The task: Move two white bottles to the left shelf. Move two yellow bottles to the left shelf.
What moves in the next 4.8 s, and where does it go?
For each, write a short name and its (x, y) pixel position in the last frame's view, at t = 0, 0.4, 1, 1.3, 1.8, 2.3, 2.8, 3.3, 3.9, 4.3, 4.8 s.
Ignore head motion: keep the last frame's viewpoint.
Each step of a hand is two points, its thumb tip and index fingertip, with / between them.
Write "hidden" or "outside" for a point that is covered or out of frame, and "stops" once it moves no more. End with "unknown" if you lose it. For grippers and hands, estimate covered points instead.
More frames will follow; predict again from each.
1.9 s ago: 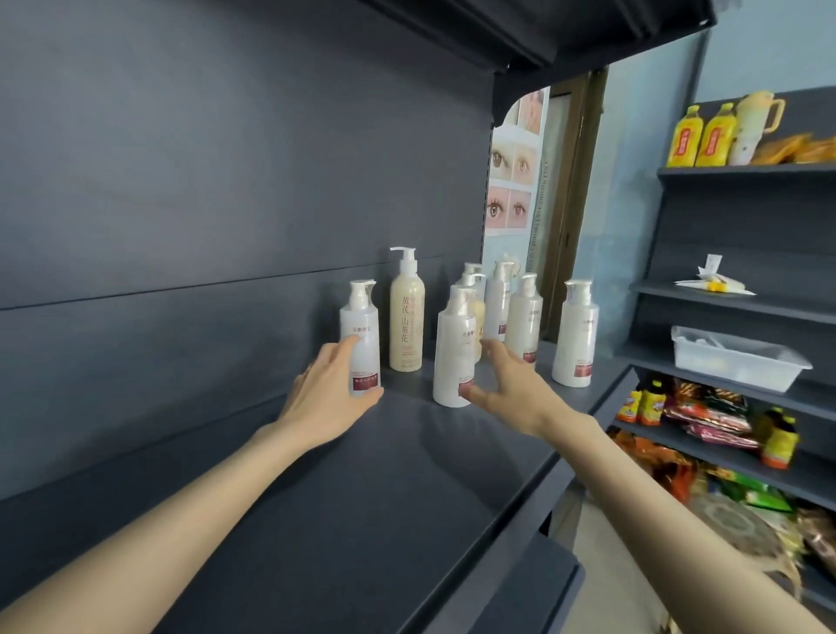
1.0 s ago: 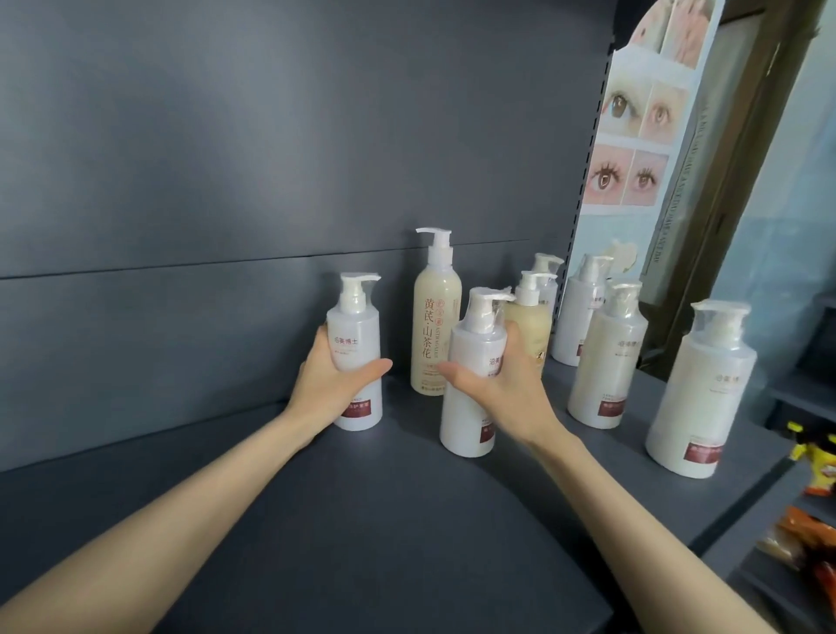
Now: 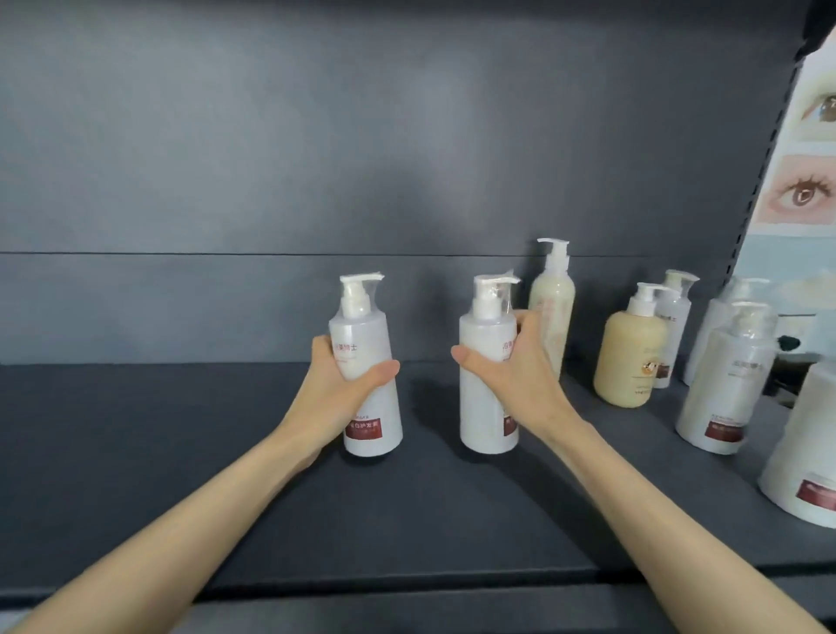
white pump bottle with red label: (364, 374) outside outside outside outside outside outside outside outside stops
white pump bottle with red label: (489, 373) (215, 388) outside outside outside outside outside outside outside stops
left hand: (394, 361)/(361, 339) (27, 415)/outside outside outside outside outside outside outside outside outside (56, 472)/(133, 377)
right hand: (454, 345)/(495, 318) (140, 365)/(203, 324) outside outside outside outside outside outside outside outside (191, 544)/(286, 466)

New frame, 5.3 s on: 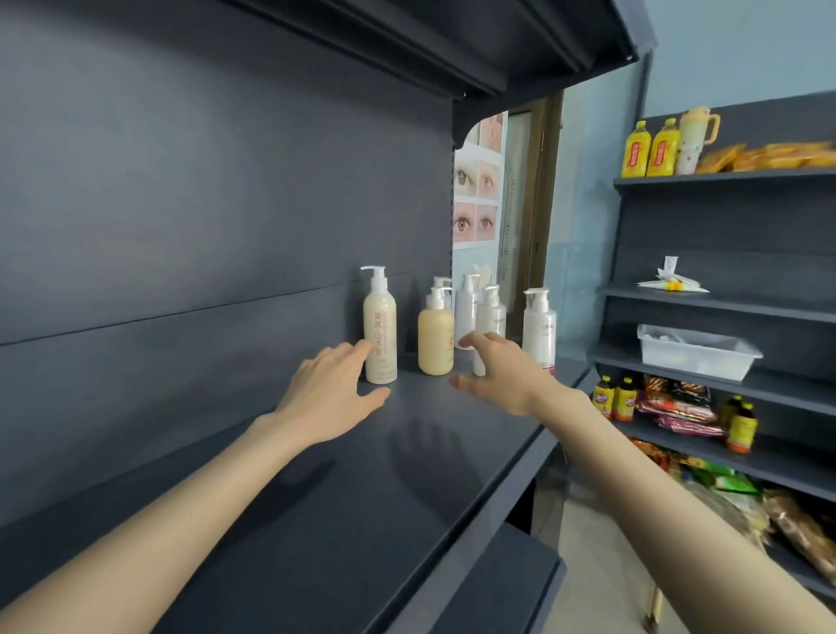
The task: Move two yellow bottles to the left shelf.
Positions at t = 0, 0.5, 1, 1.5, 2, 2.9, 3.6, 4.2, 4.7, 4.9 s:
tall pale yellow pump bottle: (380, 329) (380, 329) (379, 328) (381, 329) (386, 348) hidden hidden hidden hidden hidden
left hand: (391, 381)/(376, 344) (404, 336)/(362, 309) (399, 337)/(376, 328) (401, 339)/(380, 329) (409, 357)/(384, 342) unknown
right hand: (448, 374)/(456, 337) (428, 332)/(449, 296) (419, 323)/(437, 307) (422, 320)/(438, 307) (421, 320)/(426, 305) unknown

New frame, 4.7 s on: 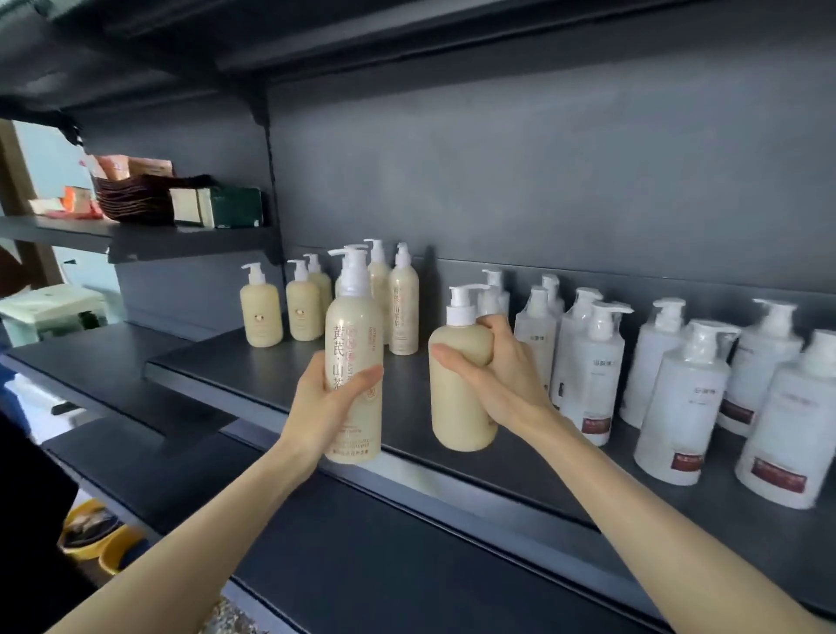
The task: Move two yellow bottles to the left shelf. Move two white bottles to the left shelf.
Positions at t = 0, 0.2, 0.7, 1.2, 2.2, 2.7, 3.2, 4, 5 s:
tall pale yellow pump bottle: (354, 366) (346, 344) (337, 329) (353, 323) stops
short yellow pump bottle: (462, 378) (415, 349) (365, 322) (310, 331) (215, 304) (222, 300) (222, 301) (179, 310) hidden
left hand: (384, 366)/(363, 351) (372, 351)/(357, 330) (351, 337)/(348, 319) (362, 334)/(364, 312) (260, 349)/(278, 329) (260, 341)/(284, 326) (261, 341)/(262, 335) (335, 387)/(369, 345) unknown
right hand: (430, 344)/(466, 329) (402, 324)/(437, 313) (371, 310)/(404, 302) (364, 323)/(405, 318) (243, 297)/(274, 290) (253, 305)/(275, 286) (261, 309)/(286, 283) (407, 398)/(452, 375) unknown

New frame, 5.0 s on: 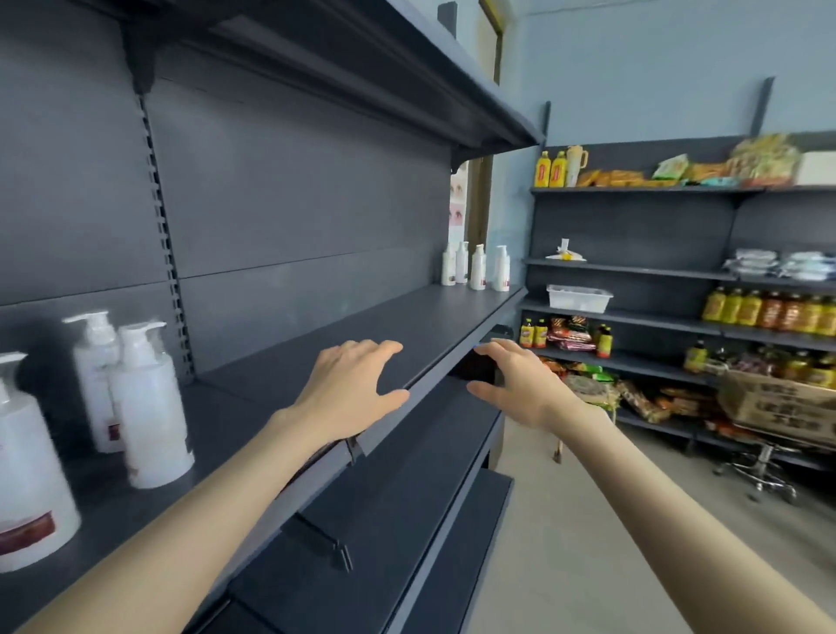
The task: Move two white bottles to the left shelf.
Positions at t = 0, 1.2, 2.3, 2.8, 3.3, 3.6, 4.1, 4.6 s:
white pump bottle with red label: (478, 268) (478, 268) (478, 269) (465, 261) (455, 295) (437, 308) (341, 362) (170, 441)
white pump bottle with red label: (502, 269) (502, 269) (497, 268) (472, 261) (447, 284) (422, 295) (325, 335) (234, 378)
left hand: (412, 381)/(402, 335) (492, 273)/(483, 263) (486, 262)/(478, 258) (472, 246)/(465, 253) (461, 273)/(450, 282) (444, 279)/(425, 290) (343, 329)/(325, 330) (184, 385)/(136, 394)
right hand: (468, 379)/(474, 341) (510, 267)/(511, 258) (492, 253)/(492, 253) (469, 242)/(471, 244) (451, 258)/(445, 261) (429, 266)/(420, 265) (328, 301)/(314, 294) (218, 332)/(187, 332)

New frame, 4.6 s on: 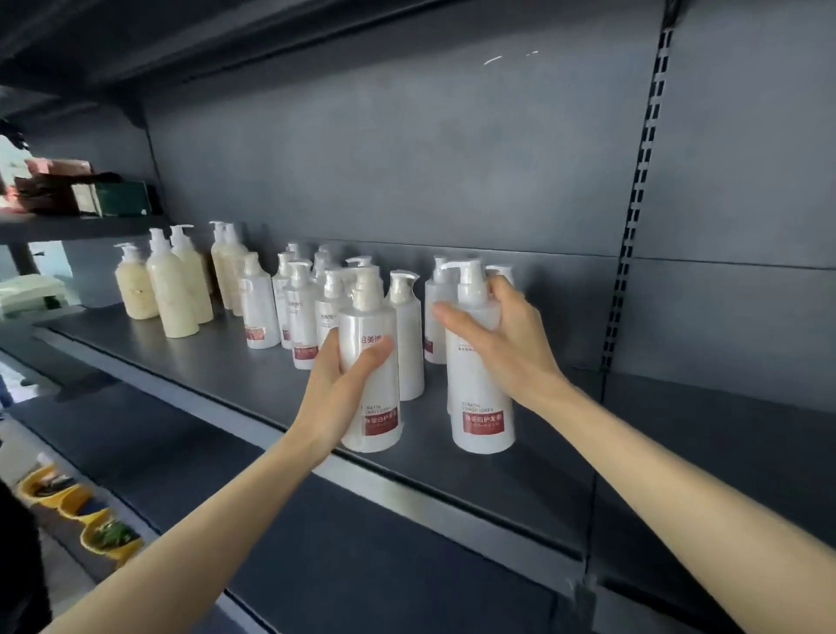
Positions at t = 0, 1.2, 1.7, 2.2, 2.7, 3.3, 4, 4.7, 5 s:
white pump bottle with red label: (370, 369) (328, 351) (330, 348) stops
white pump bottle with red label: (478, 366) (428, 370) (436, 369) (446, 360) stops
left hand: (389, 333)/(384, 324) (353, 348)/(345, 325) (341, 368)/(349, 338) (330, 388)/(336, 383) (608, 418)/(619, 365) unknown
right hand: (431, 303)/(456, 298) (384, 317)/(408, 309) (378, 354)/(414, 323) (422, 403)/(458, 394) (797, 487)/outside unknown

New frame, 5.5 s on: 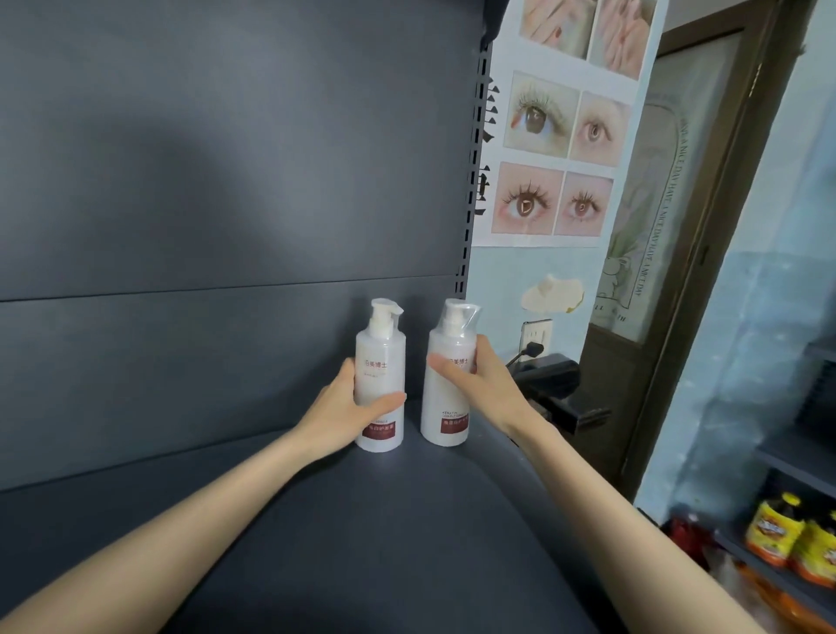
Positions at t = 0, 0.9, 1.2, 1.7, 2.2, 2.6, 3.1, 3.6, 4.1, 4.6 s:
white pump bottle with red label: (380, 380) outside hidden hidden hidden hidden hidden hidden hidden hidden
white pump bottle with red label: (449, 378) outside hidden hidden hidden hidden hidden hidden hidden hidden
left hand: (402, 395)/(381, 368) outside unknown
right hand: (429, 355)/(447, 344) outside/(41, 549) unknown

